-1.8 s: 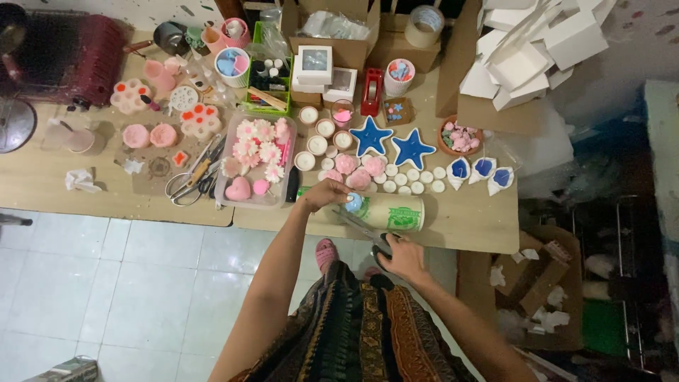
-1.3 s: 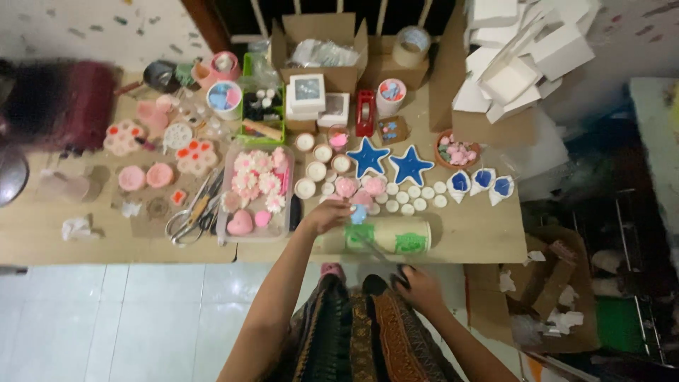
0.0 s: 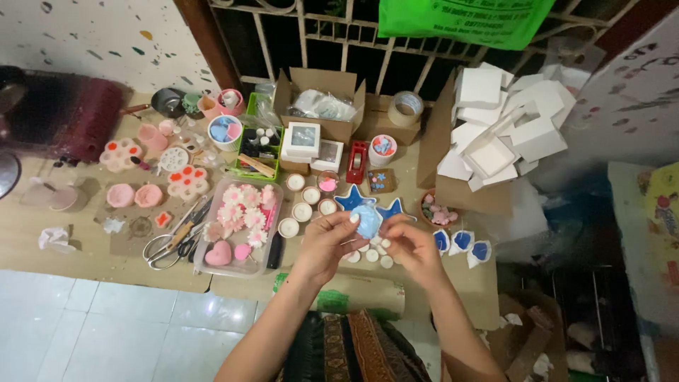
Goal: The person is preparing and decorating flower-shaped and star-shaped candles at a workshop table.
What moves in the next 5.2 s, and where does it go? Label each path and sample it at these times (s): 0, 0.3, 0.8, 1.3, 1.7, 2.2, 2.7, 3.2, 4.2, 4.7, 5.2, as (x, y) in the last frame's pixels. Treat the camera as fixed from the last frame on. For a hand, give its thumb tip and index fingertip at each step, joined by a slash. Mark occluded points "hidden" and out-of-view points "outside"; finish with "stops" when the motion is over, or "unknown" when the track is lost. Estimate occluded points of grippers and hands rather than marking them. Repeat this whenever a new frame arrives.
blue shell-shaped candle: (366, 221) (372, 226) (387, 238) (397, 270) (391, 269) (373, 223) (377, 234) (380, 242) (367, 215) (366, 219) (364, 251)
left hand: (352, 220)/(358, 220) (360, 225)/(369, 226) (375, 235)/(383, 235) (386, 260)/(397, 270) (374, 250)/(397, 257) (373, 235)/(370, 220) (375, 244)/(375, 226) (382, 254)/(382, 205) (374, 228)/(352, 176) (369, 230)/(357, 185) (359, 262)/(369, 246)
right hand: (384, 244)/(386, 242) (393, 235)/(393, 239) (391, 239)/(394, 230) (391, 262)/(398, 241) (398, 262)/(400, 249) (392, 236)/(397, 227) (396, 218)/(398, 218) (375, 234)/(362, 230) (379, 216)/(386, 209) (383, 206)/(376, 200) (369, 246)/(355, 252)

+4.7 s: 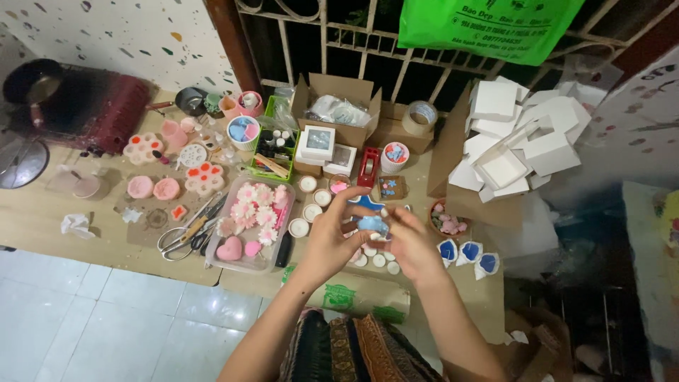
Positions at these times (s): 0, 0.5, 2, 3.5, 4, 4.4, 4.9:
blue shell-shaped candle: (372, 225) (373, 257) (215, 249) stops
black-handled scissors: hidden hidden (439, 294) (439, 313) stops
left hand: (374, 235)/(365, 192) (363, 267)/(374, 252) (218, 246)/(211, 241) (354, 278)/(356, 276) (358, 284)/(359, 277) (356, 275)/(355, 269) (363, 283)/(361, 278)
right hand: (390, 215)/(384, 208) (374, 254)/(360, 259) (428, 289)/(431, 290) (400, 286)/(396, 289) stops

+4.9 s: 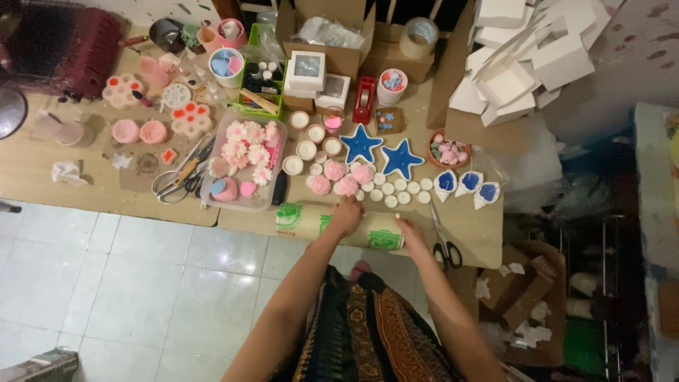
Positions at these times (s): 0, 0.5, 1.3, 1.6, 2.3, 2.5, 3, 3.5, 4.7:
pink shell-shaped candle: (247, 189) (247, 189) (247, 189) (247, 189) (282, 174) (347, 169) (375, 210) (367, 217) (370, 210)
roll of plastic wrap with green print: (341, 227) (341, 227) (337, 228) (324, 240) (326, 221) (330, 224) (337, 223) (341, 217) (341, 217)
left hand: (363, 215)/(361, 212) (361, 219)/(370, 204) (361, 230)/(373, 217) (375, 254)/(388, 236) (366, 229)/(372, 215) (354, 227)/(369, 221) (375, 209)/(381, 204) (370, 204)/(378, 189) (366, 215)/(369, 208)
right hand: (398, 217)/(394, 219) (391, 241)/(390, 229) (364, 188)/(363, 178) (245, 204)/(240, 194) (284, 175)/(284, 168) (354, 174)/(354, 164) (377, 214)/(373, 207) (378, 213)/(369, 208) (375, 220)/(379, 210)

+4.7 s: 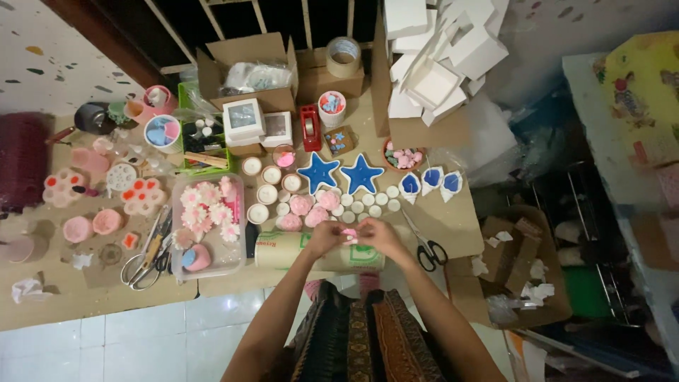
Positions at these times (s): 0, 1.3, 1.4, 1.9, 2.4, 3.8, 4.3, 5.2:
pink shell-shaped candle: (349, 232) (351, 235) (351, 234) (347, 228) (348, 227) (328, 204) (319, 217) (290, 227)
black-handled scissors: (421, 240) (404, 248) (403, 246) (399, 244) (390, 248) (429, 246) hidden hidden
left hand: (347, 238)/(347, 231) (349, 235)/(352, 230) (349, 234)/(352, 230) (345, 226)/(348, 220) (346, 225)/(349, 220) (320, 205)/(322, 204) (318, 212)/(326, 202) (300, 217)/(308, 211)
right hand: (356, 241)/(358, 230) (425, 268)/(429, 244) (425, 264)/(430, 244) (420, 263)/(423, 237) (408, 266)/(409, 244) (429, 268)/(439, 273) (372, 226)/(368, 200) (329, 217)/(328, 208)

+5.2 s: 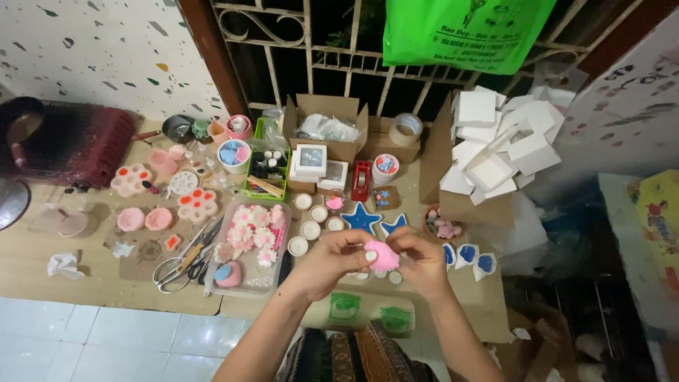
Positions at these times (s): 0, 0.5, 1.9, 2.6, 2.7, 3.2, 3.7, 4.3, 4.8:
pink shell-shaped candle: (381, 256) (410, 264) (386, 230) (362, 233) (366, 236) (377, 245) (384, 270) (377, 247) (381, 255)
left hand: (372, 252)/(377, 250) (401, 258)/(408, 252) (387, 238)/(383, 222) (358, 237)/(359, 219) (361, 238)/(364, 222) (372, 247)/(374, 234) (376, 262)/(380, 240) (379, 258)/(378, 241) (380, 262)/(380, 246)
right hand: (388, 261)/(392, 253) (409, 263)/(420, 253) (401, 245)/(414, 230) (415, 253)/(416, 232) (393, 267)/(392, 238) (387, 244)/(391, 243) (381, 261)/(391, 250) (397, 258)/(402, 247) (405, 249)/(407, 253)

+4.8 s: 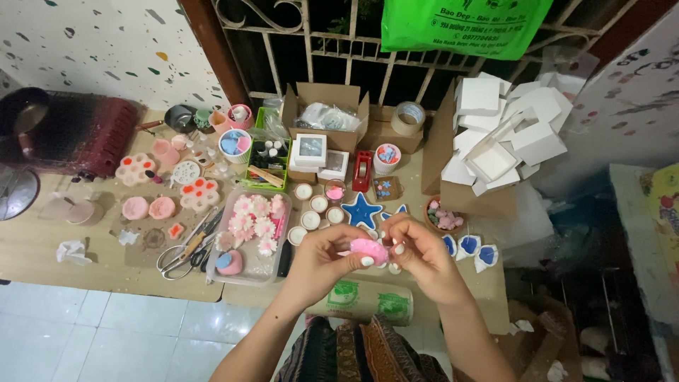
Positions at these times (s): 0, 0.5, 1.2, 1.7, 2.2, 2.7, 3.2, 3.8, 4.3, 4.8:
pink shell-shaped candle: (369, 251) (371, 249) (378, 245) (379, 235) (372, 244) (376, 250) (373, 276) (247, 265) hidden hidden
black-handled scissors: (448, 315) (448, 315) (448, 315) (448, 315) (448, 315) (448, 315) (448, 315) (432, 287) (442, 306) (442, 306)
left hand: (368, 258)/(369, 242) (375, 260)/(381, 247) (376, 258)/(384, 208) (378, 246)/(358, 190) (371, 249)/(372, 235) (374, 260)/(377, 246) (363, 286)/(375, 271) (260, 267)/(248, 261) (262, 263)/(264, 259) (260, 265)/(257, 262)
right hand: (394, 245)/(396, 250) (382, 238)/(382, 240) (394, 253)/(394, 237) (387, 246)/(396, 222) (396, 233)/(399, 232) (379, 235)/(369, 226) (377, 267)/(368, 272) (429, 292)/(430, 302) (397, 291)/(403, 290) (398, 288)/(396, 286)

